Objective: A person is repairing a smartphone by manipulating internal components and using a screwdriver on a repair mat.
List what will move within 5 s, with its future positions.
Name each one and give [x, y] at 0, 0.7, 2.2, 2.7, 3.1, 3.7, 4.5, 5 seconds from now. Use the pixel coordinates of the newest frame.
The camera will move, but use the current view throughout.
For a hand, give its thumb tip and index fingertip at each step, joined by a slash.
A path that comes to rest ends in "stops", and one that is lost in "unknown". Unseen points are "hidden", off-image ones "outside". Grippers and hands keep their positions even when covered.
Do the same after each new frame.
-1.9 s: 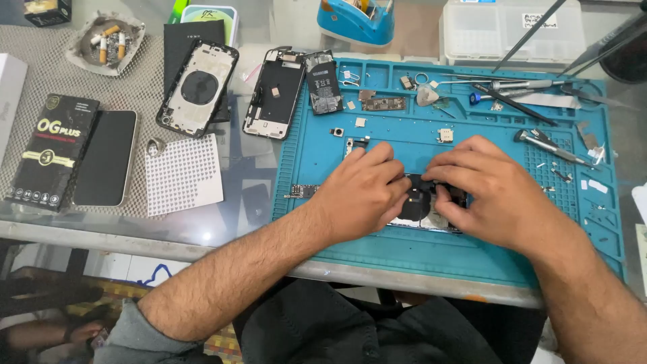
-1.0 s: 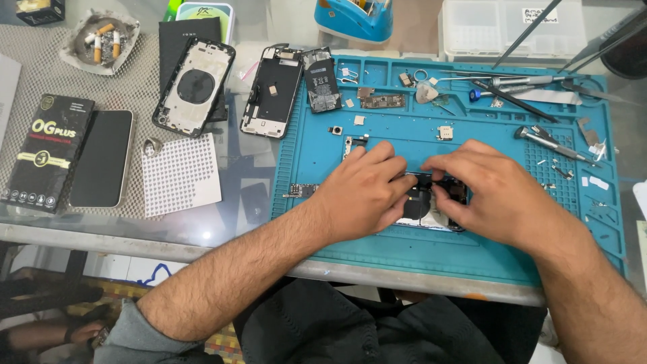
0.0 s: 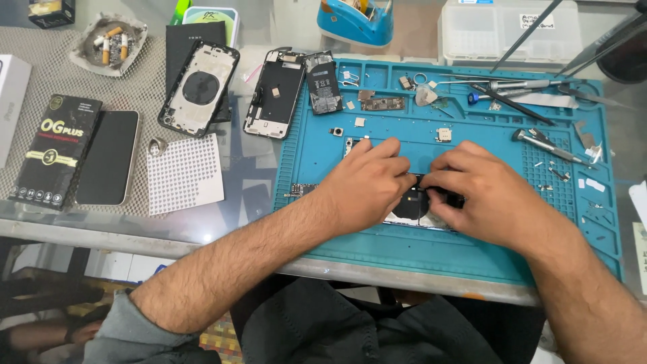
left hand: [404, 187]/[400, 185] [403, 179]/[394, 189] [403, 185]/[395, 188] [402, 191]/[405, 186] [401, 195]/[407, 184] [403, 209]/[409, 185] [399, 201]/[408, 182] [393, 190]/[410, 181]
right hand: [430, 194]/[423, 188] [424, 199]/[421, 191] [418, 199]/[417, 194] [423, 200]/[417, 189] [424, 201]/[421, 193] [422, 208]/[422, 203] [424, 210]/[415, 192] [424, 215]/[416, 191]

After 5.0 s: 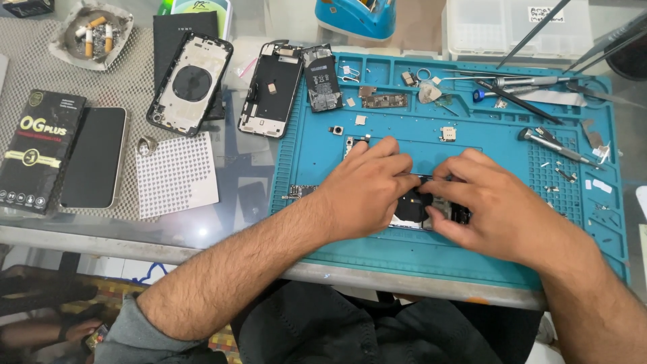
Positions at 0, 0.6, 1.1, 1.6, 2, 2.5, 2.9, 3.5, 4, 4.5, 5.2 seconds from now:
narrow phone logic board: [304, 191] [304, 191] [304, 191] [304, 191] [304, 191] [304, 191] [304, 191] [304, 191] [319, 192] [319, 190] [405, 175]
left hand: [395, 191]/[413, 182] [398, 197]/[412, 185] [399, 201]/[411, 184] [402, 203]/[411, 186] [373, 170]/[388, 172] [349, 182]/[370, 172] [350, 187]/[358, 177] [328, 187]/[327, 175] [315, 210]/[320, 184] [317, 202]/[316, 188] [394, 180]/[384, 175]
right hand: [427, 218]/[419, 194] [422, 215]/[425, 202] [447, 196]/[430, 181] [442, 197]/[428, 181] [429, 204]/[419, 187] [418, 208]/[412, 181] [410, 210]/[399, 179] [435, 204]/[420, 184] [431, 202]/[420, 179] [447, 199]/[426, 175] [444, 196]/[432, 183]

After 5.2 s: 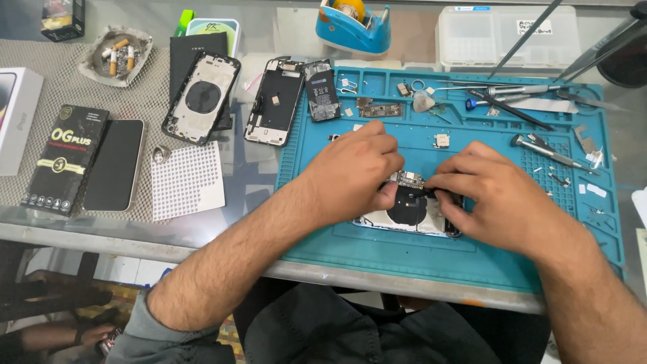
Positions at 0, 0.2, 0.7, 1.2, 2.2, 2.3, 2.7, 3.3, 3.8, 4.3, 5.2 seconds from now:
left hand: [388, 184]/[379, 179] [392, 184]/[392, 170] [403, 188]/[408, 168] [355, 186]/[357, 177] [355, 187]/[358, 179] [355, 187]/[358, 180] [355, 187]/[358, 179] [381, 191]/[390, 173] [404, 200]/[409, 181] [404, 197]/[404, 184] [402, 196]/[401, 188]
right hand: [437, 199]/[424, 186] [424, 193]/[430, 174] [415, 196]/[412, 169] [425, 203]/[416, 181] [418, 204]/[410, 179] [417, 204]/[409, 180] [415, 205]/[409, 179] [413, 207]/[414, 182] [448, 186]/[430, 177] [437, 201]/[432, 194] [431, 201]/[430, 192]

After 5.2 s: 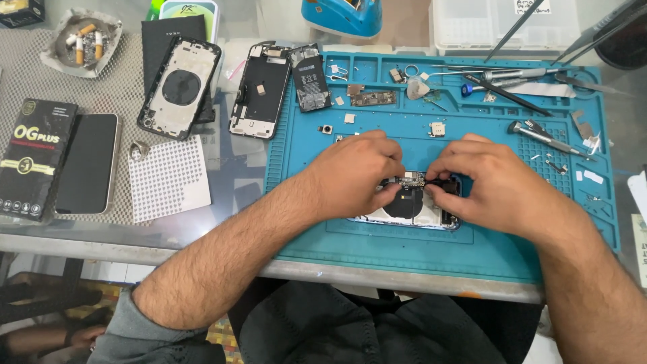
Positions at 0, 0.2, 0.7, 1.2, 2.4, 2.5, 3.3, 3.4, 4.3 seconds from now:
narrow phone logic board: [399, 179] [399, 178] [400, 178] [400, 178] [406, 180] [406, 179] [398, 178] [397, 178] [382, 178]
left hand: [397, 189]/[396, 181] [398, 189]/[397, 181] [396, 189]/[396, 180] [396, 187]/[394, 181] [398, 192]/[399, 182] [396, 189]/[399, 182] [389, 189]/[378, 185] [386, 189]/[375, 188] [347, 184]/[379, 175]
right hand: [428, 194]/[427, 185] [429, 193]/[426, 185] [428, 192]/[428, 187] [429, 192]/[429, 185] [428, 193]/[429, 186] [428, 192]/[427, 182] [430, 195]/[413, 184] [430, 195]/[412, 184] [421, 201]/[409, 180]

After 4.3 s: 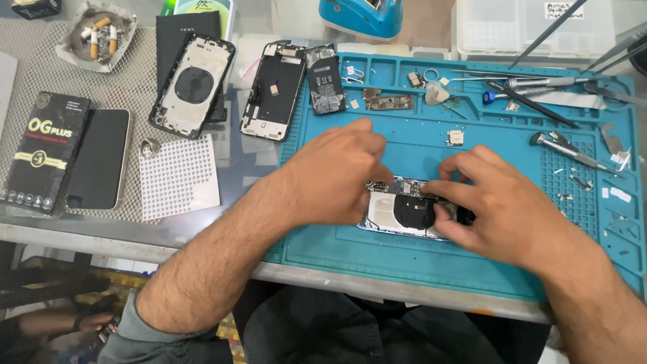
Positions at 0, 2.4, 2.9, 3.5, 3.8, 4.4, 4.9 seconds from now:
narrow phone logic board: [395, 187] [410, 180] stops
left hand: [358, 191]/[392, 184] [383, 203]/[380, 192] [388, 233]/[377, 196] [383, 241]/[393, 186] [383, 235]/[393, 178] [382, 236]/[390, 180] [383, 235]/[398, 180]

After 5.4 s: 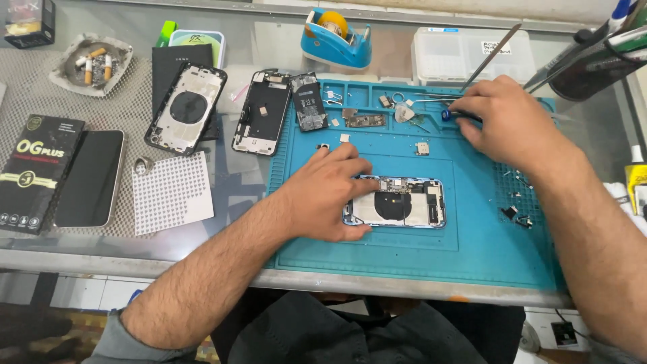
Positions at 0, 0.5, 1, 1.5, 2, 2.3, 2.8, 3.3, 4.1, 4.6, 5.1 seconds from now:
screwdriver with blue cap: [460, 114] [459, 113] [471, 81] [474, 69] [465, 70] [432, 103] [432, 105] [430, 107] stops
right hand: [457, 123]/[452, 107] [454, 119]/[452, 109] [473, 92]/[471, 81] [476, 66]/[484, 52] [448, 93]/[474, 37] [421, 121]/[450, 66] [417, 123]/[454, 66] [416, 124]/[449, 69] [414, 125]/[447, 71] stops

